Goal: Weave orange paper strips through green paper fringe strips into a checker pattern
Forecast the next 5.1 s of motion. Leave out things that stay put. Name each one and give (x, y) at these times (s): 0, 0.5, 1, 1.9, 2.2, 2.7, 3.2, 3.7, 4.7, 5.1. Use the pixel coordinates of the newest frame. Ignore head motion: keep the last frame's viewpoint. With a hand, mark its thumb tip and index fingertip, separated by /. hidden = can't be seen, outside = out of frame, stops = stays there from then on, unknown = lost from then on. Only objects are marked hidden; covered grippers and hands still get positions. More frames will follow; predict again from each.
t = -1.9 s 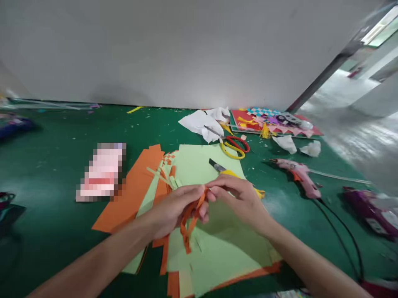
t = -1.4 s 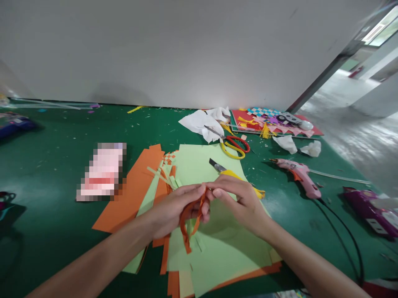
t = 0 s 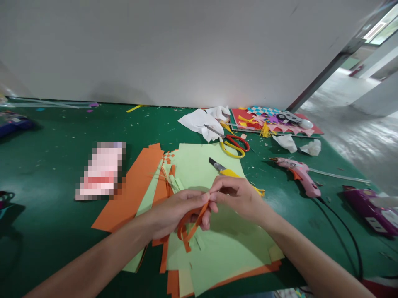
orange paper strip: (194, 225) (197, 219) (193, 221) (210, 196) (211, 194) (214, 192) (218, 189) (219, 188) (201, 214) (200, 216)
left hand: (211, 193)/(214, 213) (211, 191)/(217, 211) (217, 202)/(219, 220) (213, 197)/(215, 219) (213, 198)/(213, 222) (213, 200)/(213, 224) (212, 200)/(212, 224) (213, 203)/(208, 226) (211, 192)/(219, 213) (213, 194)/(218, 215)
right hand: (208, 194)/(209, 201) (212, 189)/(212, 196) (211, 193)/(212, 199) (216, 185)/(219, 191) (217, 182)/(220, 189) (224, 177)/(226, 182) (231, 171)/(232, 176) (233, 169)/(234, 174) (215, 188)/(218, 193) (214, 190)/(216, 194)

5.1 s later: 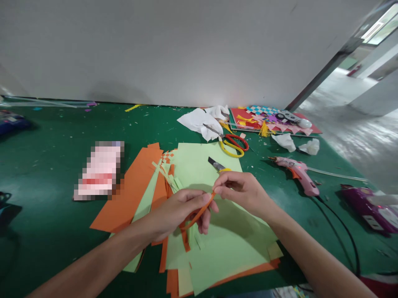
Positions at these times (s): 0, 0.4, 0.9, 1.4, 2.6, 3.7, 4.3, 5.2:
orange paper strip: (199, 215) (198, 215) (198, 215) (195, 221) (215, 187) (215, 175) stops
left hand: (212, 193)/(217, 214) (211, 192)/(216, 213) (211, 193)/(215, 213) (216, 201)/(218, 216) (210, 193)/(215, 212) (198, 187)/(205, 174) (198, 186)/(207, 175) (197, 185)/(204, 173)
right hand: (213, 189)/(215, 193) (212, 192)/(212, 196) (212, 192)/(214, 197) (212, 192)/(215, 199) (226, 172)/(229, 179) (231, 165)/(233, 170) stops

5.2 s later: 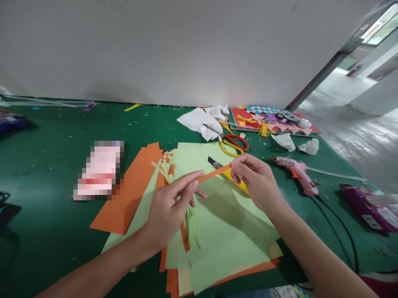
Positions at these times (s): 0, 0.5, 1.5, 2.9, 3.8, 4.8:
orange paper strip: (214, 173) (213, 175) (202, 216) (205, 214) (214, 216) (214, 216)
light green paper strip: hidden hidden hidden (191, 198) (194, 199) (224, 169)
left hand: (197, 184)/(204, 173) (197, 183)/(204, 173) (176, 162)/(183, 157) (166, 152)/(173, 155) (194, 178)/(200, 182) (188, 183)/(200, 182)
right hand: (233, 163)/(234, 169) (232, 163)/(234, 169) (212, 193)/(214, 197) (205, 193)/(193, 190) (200, 204)/(197, 204) (242, 160)/(237, 162)

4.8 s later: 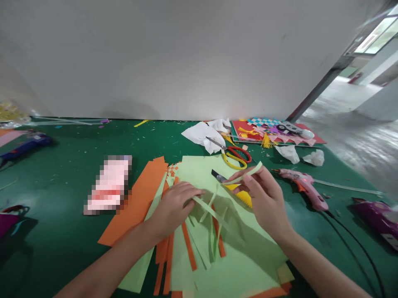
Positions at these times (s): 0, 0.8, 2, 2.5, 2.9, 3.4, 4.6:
light green paper strip: (228, 184) (207, 194) (219, 186) (220, 188) (219, 189) (216, 186) (219, 182)
left hand: (193, 196)/(205, 195) (195, 182)/(202, 189) (207, 202)/(208, 224) (208, 201)/(211, 228) (210, 204)/(217, 213) (209, 202)/(210, 219) (211, 202)/(207, 222)
right hand: (245, 175)/(240, 177) (217, 211)/(211, 221) (235, 174)/(232, 182) (246, 166)/(242, 172) (248, 166)/(245, 169) (246, 167)/(243, 171) (250, 166)/(247, 171)

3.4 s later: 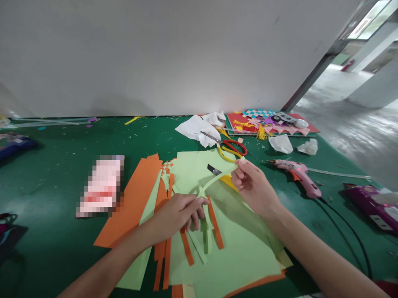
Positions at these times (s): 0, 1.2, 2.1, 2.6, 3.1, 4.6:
light green paper strip: (211, 181) (214, 177) (229, 184) (236, 225) (216, 235) (215, 235)
left hand: (204, 198)/(207, 214) (206, 198)/(204, 218) (206, 199)/(207, 215) (204, 201)/(210, 212) (199, 206)/(202, 216) (205, 198)/(202, 209)
right hand: (240, 160)/(238, 165) (244, 159)/(242, 165) (248, 157)/(248, 160) (230, 181)/(230, 188) (207, 212)/(209, 217) (204, 203)/(214, 212)

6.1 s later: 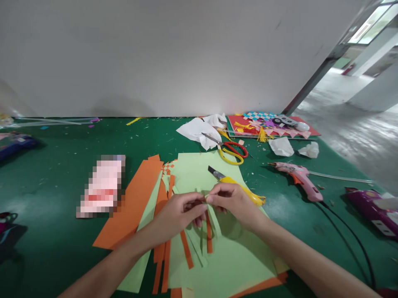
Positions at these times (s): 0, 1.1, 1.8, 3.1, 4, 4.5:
light green paper strip: (216, 232) (209, 232) (218, 227) (214, 239) (211, 246) (211, 246)
right hand: (205, 199)/(210, 203) (203, 201)/(203, 206) (205, 198)/(200, 198) (204, 198)/(205, 202) (206, 198)/(197, 194) (207, 198)/(196, 194)

